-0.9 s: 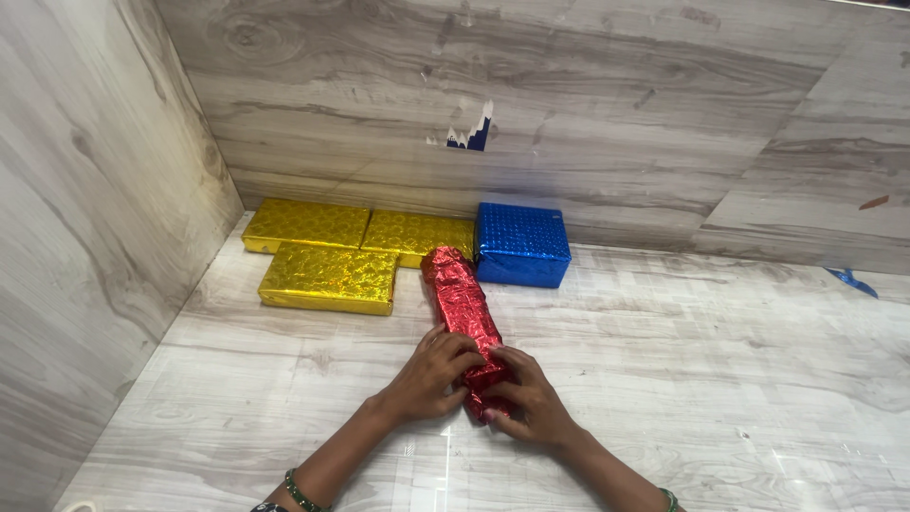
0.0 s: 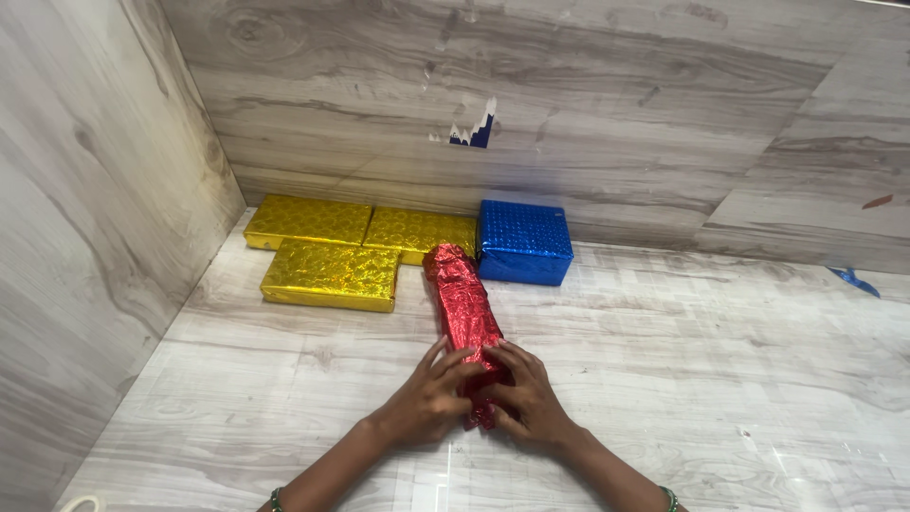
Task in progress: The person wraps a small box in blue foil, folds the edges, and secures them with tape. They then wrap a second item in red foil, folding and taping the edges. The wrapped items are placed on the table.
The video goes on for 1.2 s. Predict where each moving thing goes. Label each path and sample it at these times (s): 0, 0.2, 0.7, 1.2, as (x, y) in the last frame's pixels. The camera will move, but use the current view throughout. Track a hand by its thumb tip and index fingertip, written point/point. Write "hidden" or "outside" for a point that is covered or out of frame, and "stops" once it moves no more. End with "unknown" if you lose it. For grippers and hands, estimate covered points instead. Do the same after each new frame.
left hand: (467, 417)/(468, 408) (467, 426)/(470, 416) (458, 398)/(463, 390) (472, 394)/(482, 378)
right hand: (492, 410)/(481, 396) (489, 414)/(479, 399) (491, 412)/(479, 400) (507, 388)/(508, 354)

